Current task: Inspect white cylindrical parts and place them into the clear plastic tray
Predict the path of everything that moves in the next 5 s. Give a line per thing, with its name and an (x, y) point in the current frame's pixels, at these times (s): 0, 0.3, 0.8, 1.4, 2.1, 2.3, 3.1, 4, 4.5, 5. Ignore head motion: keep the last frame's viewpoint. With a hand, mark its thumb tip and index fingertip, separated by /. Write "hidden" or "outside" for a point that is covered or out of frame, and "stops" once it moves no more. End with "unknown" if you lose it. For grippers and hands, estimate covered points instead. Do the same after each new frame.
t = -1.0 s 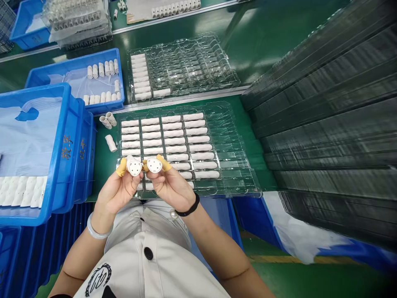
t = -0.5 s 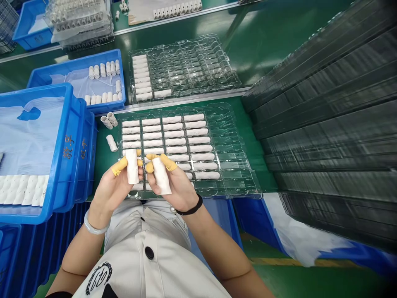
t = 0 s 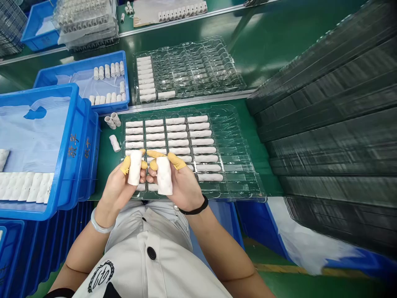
white cylindrical part: (135, 167) (135, 169) (137, 168) (135, 168) (139, 169) (138, 168) (137, 167) (139, 167) (146, 166) (167, 167)
white cylindrical part: (164, 175) (163, 173) (165, 169) (163, 169) (164, 170) (162, 169) (162, 168) (164, 168) (170, 168) (191, 167)
left hand: (131, 155)/(143, 163) (134, 155)/(144, 161) (136, 154)/(148, 159) (133, 153)/(148, 158) (135, 153)/(148, 161) (135, 153)/(149, 157) (131, 154)/(146, 156) (134, 155)/(152, 157) (142, 154)/(159, 158) (180, 168)/(174, 162)
right hand: (164, 152)/(148, 153) (167, 149)/(149, 149) (164, 150)/(154, 147) (163, 152)/(154, 147) (164, 151)/(153, 154) (162, 153)/(152, 154) (164, 154)/(156, 148) (163, 159)/(159, 148) (172, 158)/(167, 149) (199, 160)/(189, 145)

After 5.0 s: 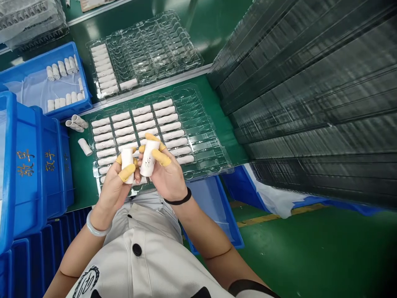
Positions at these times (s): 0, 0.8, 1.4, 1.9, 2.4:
white cylindrical part: (127, 164) (151, 168) (140, 169) (161, 166) (185, 168)
white cylindrical part: (149, 158) (171, 159) (162, 158) (195, 164) (220, 138)
left hand: (137, 162)/(136, 156) (168, 176)/(159, 159) (158, 181)/(145, 159) (166, 168)/(166, 157) (184, 181)/(190, 167)
right hand: (153, 150)/(146, 136) (174, 150)/(167, 135) (166, 146)/(154, 133) (204, 151)/(194, 148) (216, 136)/(220, 125)

